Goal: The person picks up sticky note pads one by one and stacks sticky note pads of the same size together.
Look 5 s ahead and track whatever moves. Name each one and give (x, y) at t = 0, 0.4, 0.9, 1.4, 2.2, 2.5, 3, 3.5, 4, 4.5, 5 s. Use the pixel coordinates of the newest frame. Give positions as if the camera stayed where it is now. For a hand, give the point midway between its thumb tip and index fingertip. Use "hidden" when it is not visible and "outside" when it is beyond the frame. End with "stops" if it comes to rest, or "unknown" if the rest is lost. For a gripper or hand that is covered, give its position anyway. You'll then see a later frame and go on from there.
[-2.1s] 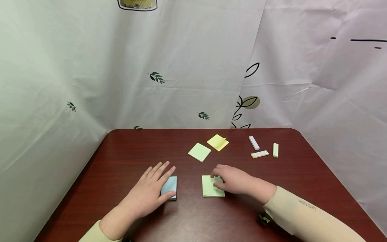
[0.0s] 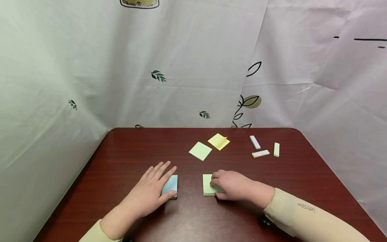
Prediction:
right hand: (212, 192) (212, 193) (213, 183) (235, 169) (239, 171) (240, 172) (241, 173) (240, 173) (239, 170) (226, 164) (206, 153)

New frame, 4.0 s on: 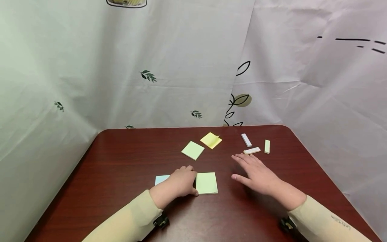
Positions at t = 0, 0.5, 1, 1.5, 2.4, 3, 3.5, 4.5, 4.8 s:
light green square sticky note pad: (193, 150) (193, 150) (193, 150) (192, 151) (193, 152) (194, 151) (201, 146) (232, 178) (231, 181)
right hand: (230, 168) (218, 162) (198, 152) (189, 148) (189, 151) (192, 146) (202, 140) (232, 172) (229, 177)

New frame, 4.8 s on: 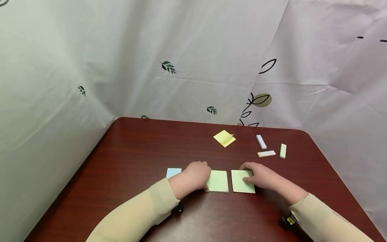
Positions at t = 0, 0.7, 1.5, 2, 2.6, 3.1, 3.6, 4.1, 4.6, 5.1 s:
right hand: (241, 178) (240, 179) (241, 183) (239, 191) (240, 190) (240, 189) (239, 190) (242, 182) stops

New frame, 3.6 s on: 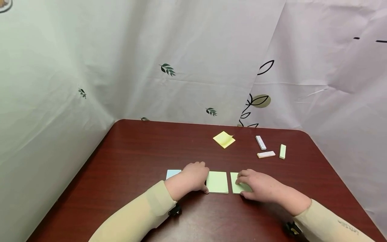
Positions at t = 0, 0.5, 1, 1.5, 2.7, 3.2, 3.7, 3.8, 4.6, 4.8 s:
light green square sticky note pad: (242, 184) (243, 184) (242, 184) (242, 184) (240, 175) (228, 177) (221, 181) stops
right hand: (239, 190) (242, 183) (244, 181) (243, 184) (243, 168) (231, 170) (220, 177) stops

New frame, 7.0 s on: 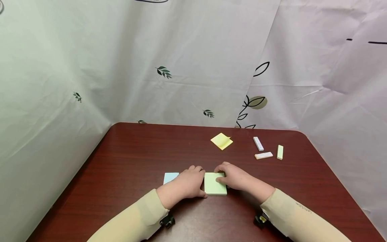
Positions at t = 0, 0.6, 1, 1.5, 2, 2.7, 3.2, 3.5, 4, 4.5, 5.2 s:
right hand: (214, 179) (213, 178) (218, 171) (238, 165) unknown

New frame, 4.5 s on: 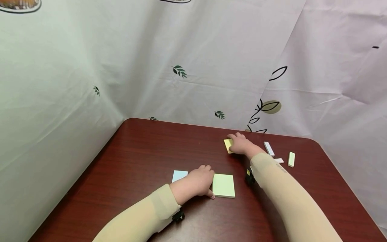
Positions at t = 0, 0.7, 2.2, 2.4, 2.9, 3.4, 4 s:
yellow square sticky note pad: (233, 146) (236, 150) (251, 183) (251, 186) (249, 189) stops
right hand: (227, 143) (237, 145) (246, 178) (246, 181) (244, 183) (244, 182) (246, 198)

